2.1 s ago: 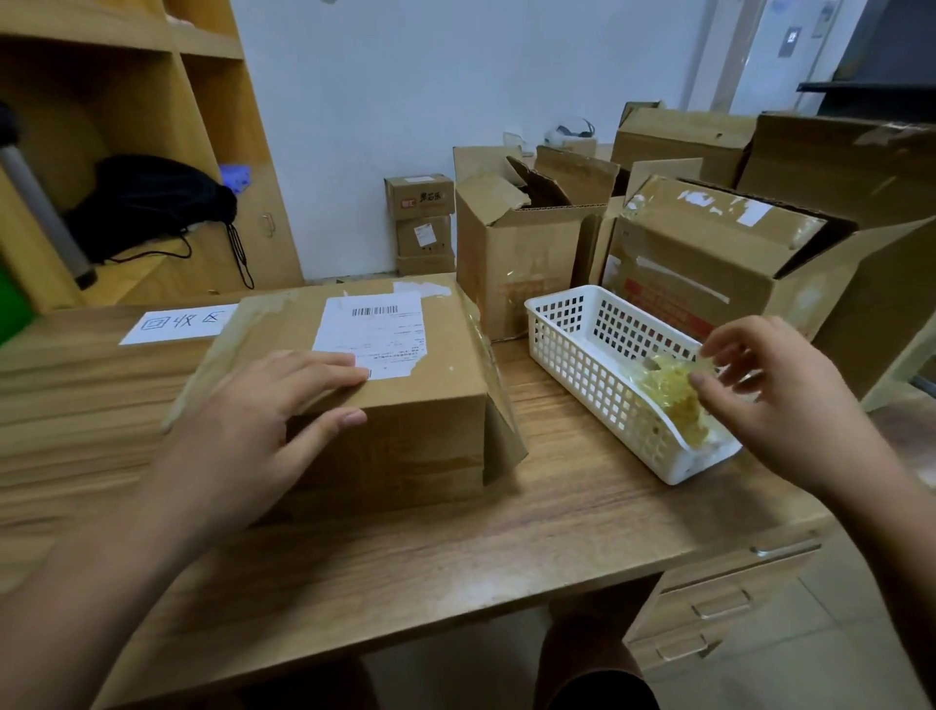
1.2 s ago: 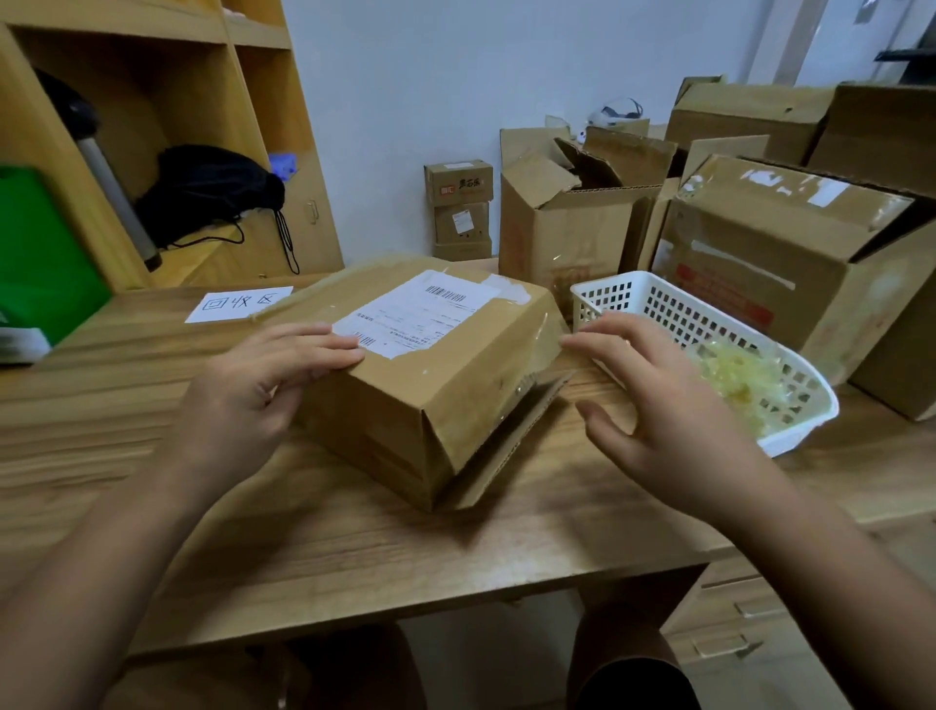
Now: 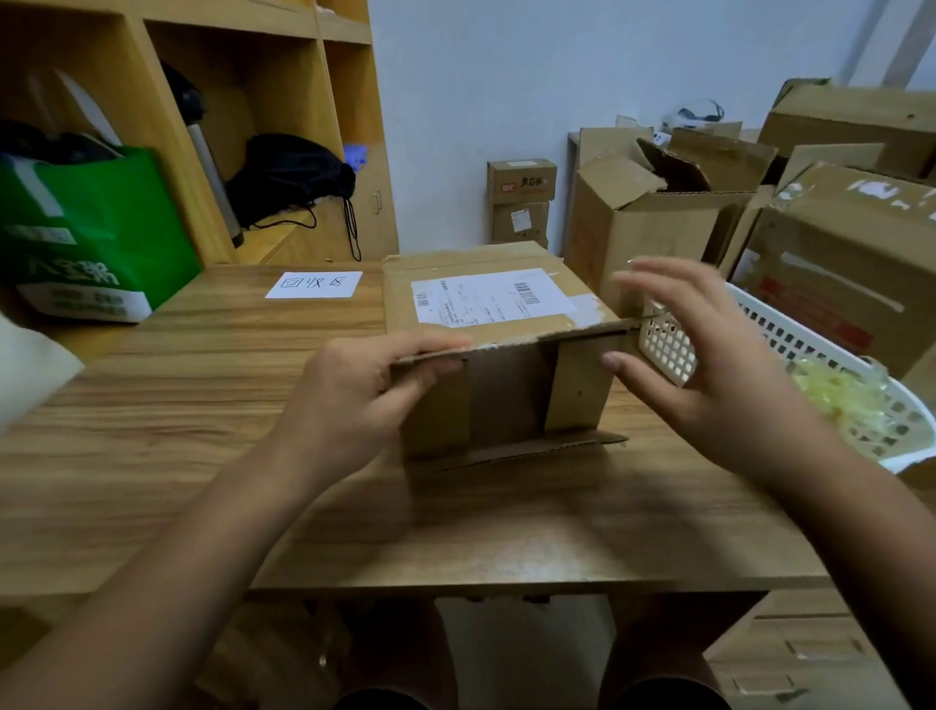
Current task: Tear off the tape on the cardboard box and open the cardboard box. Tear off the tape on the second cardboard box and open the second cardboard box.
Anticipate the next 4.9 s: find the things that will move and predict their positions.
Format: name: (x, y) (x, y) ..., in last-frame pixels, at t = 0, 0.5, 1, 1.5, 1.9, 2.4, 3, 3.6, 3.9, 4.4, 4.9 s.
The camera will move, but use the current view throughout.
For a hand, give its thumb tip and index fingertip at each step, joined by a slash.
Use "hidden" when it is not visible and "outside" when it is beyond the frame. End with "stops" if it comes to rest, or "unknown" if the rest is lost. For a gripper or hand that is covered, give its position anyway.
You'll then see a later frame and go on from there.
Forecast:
cardboard box with white shipping label: (500, 344) (499, 347) (495, 363) (501, 365) (517, 364) (540, 381) (499, 413) (484, 430) (480, 430) (412, 410) (260, 356)
left hand: (445, 360)/(463, 332) (451, 330)/(464, 309) (458, 333)/(467, 310) (465, 346)/(478, 337) (480, 353)/(499, 332) (519, 381)/(538, 365) (533, 485)/(547, 448) (426, 428)/(371, 388) (429, 435)/(387, 372) (345, 417)/(323, 354) (192, 359)/(177, 312)
right hand: (616, 349)/(617, 287) (487, 445)/(490, 371) (422, 495)/(409, 425) (464, 467)/(460, 402) (553, 452)/(566, 381) (695, 449)/(687, 423) (600, 408)/(597, 367) (579, 436)/(586, 411) (578, 441)/(588, 398) (532, 427)/(535, 389) (362, 355)/(367, 339)

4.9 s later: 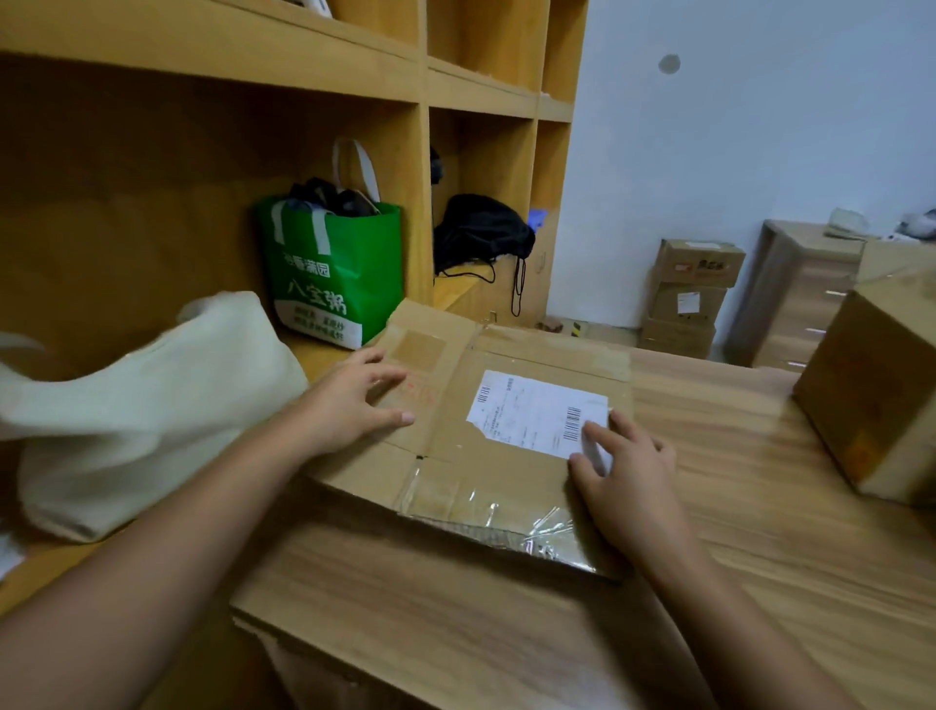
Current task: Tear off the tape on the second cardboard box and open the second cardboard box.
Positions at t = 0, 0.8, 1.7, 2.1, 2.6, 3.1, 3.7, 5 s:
cardboard box with white shipping label: (483, 432) (450, 431) (436, 423) (438, 395) (458, 402) stops
MAKEUP cardboard box with orange sticker: (882, 378) (882, 378) (882, 378) (882, 378) (914, 391) (899, 388) (822, 372) (676, 513)
left hand: (415, 414)/(408, 364) (382, 410)/(401, 390) (409, 411)/(421, 390) (567, 434)/(581, 420) (777, 649)/(758, 647) (777, 670)/(774, 665) (735, 628)/(761, 601) (842, 582)/(846, 528)
right hand: (575, 453)/(577, 433) (520, 441)/(529, 444) (511, 423)/(520, 397) (835, 397)/(840, 340) outside outside outside outside

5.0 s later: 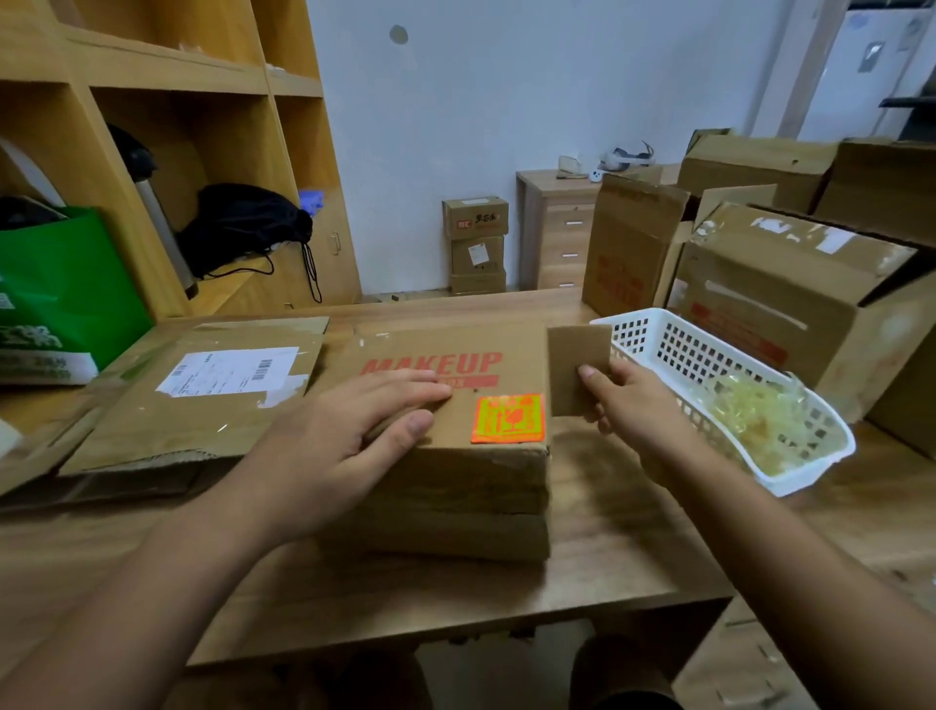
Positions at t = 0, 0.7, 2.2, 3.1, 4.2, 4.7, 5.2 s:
left hand: (422, 413)/(452, 380) (469, 412)/(465, 411) (470, 412)/(470, 409) (470, 409)/(469, 408) (469, 410)/(469, 409) (469, 411)/(468, 410) (490, 432)/(466, 410)
right hand: (585, 366)/(576, 378) (579, 423)/(557, 408) (575, 419)/(561, 404) (570, 423)/(555, 411) (576, 415)/(557, 400) (571, 417)/(552, 403) (583, 420)/(572, 400)

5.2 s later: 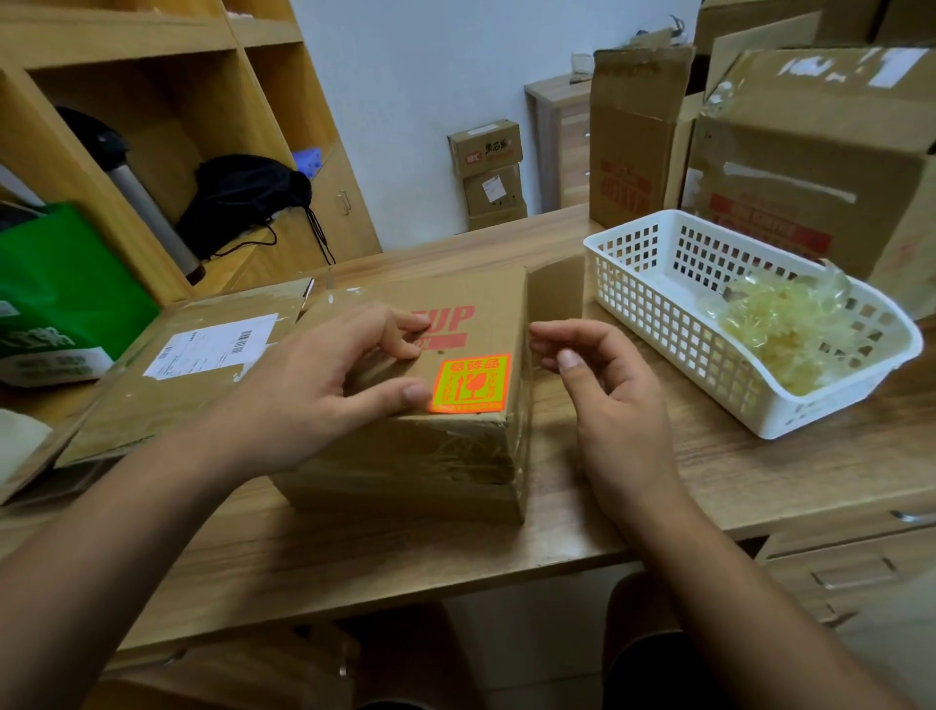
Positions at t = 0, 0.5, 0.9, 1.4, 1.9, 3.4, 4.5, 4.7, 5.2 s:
left hand: (424, 382)/(411, 358) (394, 364)/(401, 375) (395, 359)/(402, 374) (397, 359)/(400, 375) (400, 357)/(401, 375) (395, 358)/(394, 374) stops
right hand: (561, 354)/(543, 332) (584, 390)/(583, 364) (575, 379)/(575, 358) (576, 372)/(584, 349) (574, 369)/(579, 349) (572, 371)/(576, 354) (552, 375)/(561, 350) (530, 363)/(544, 338) (539, 422)/(534, 405)

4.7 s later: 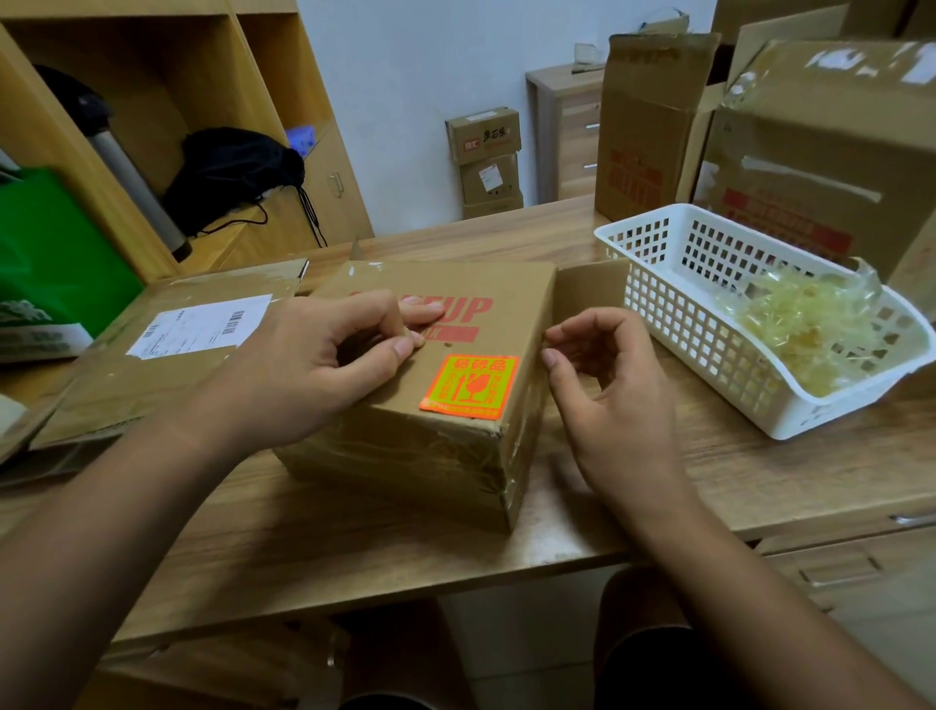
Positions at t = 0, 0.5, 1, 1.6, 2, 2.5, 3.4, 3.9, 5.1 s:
MAKEUP cardboard box with orange sticker: (433, 378) (436, 380) (435, 379) (433, 377) (426, 359) (433, 349) (443, 345) stops
strip of clear packing tape: (518, 436) (529, 433) (530, 429) (576, 493) (565, 435) (524, 485) (418, 478) (427, 438) (319, 488)
left hand: (403, 343)/(400, 358) (406, 340)/(396, 359) (407, 339)/(402, 356) (413, 335)/(405, 351) (427, 310)/(416, 332) (446, 287)/(428, 311) (488, 356)/(460, 295) (436, 358)/(449, 301) (445, 357)/(443, 315)
right hand: (544, 355)/(561, 330) (552, 416)/(549, 398) (549, 398)/(540, 376) (607, 505)/(627, 505) (610, 418)/(643, 421) (561, 504)/(578, 420) (448, 544)/(424, 523) (493, 436)/(518, 443) (336, 533)/(309, 501)

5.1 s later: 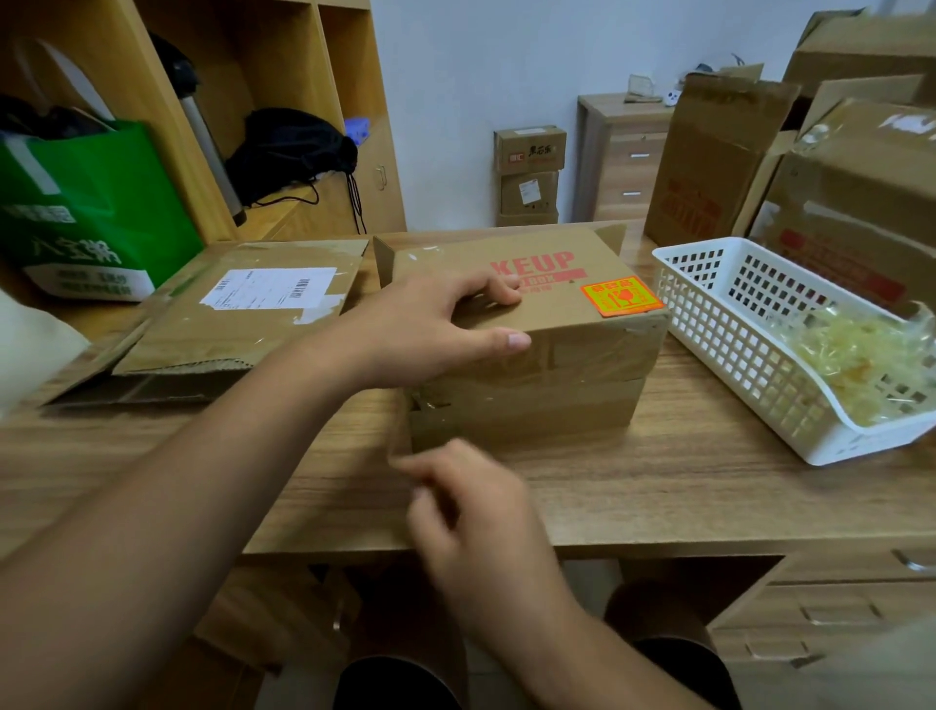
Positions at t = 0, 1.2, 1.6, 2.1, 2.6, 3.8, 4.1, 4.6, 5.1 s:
MAKEUP cardboard box with orange sticker: (519, 325) (504, 325) (506, 320) (508, 326) (529, 326) (534, 344) (521, 349) (535, 347) (519, 346)
strip of clear packing tape: (401, 439) (425, 447) (417, 489) (679, 351) (889, 251) (925, 329) stops
left hand: (522, 340)/(520, 304) (545, 323)/(544, 295) (509, 299)/(535, 292) (506, 309)/(538, 289) (500, 312)/(541, 288) (484, 387)/(509, 310) (453, 389)/(498, 321) (515, 337)/(519, 309) (486, 326)/(563, 307)
right hand: (409, 482)/(385, 452) (438, 472)/(448, 488) (428, 489)/(441, 443) (670, 368)/(703, 305) (855, 259)/(854, 252) (866, 275)/(851, 225) (661, 318)/(639, 277) (647, 418)/(634, 339) (619, 464)/(591, 423)

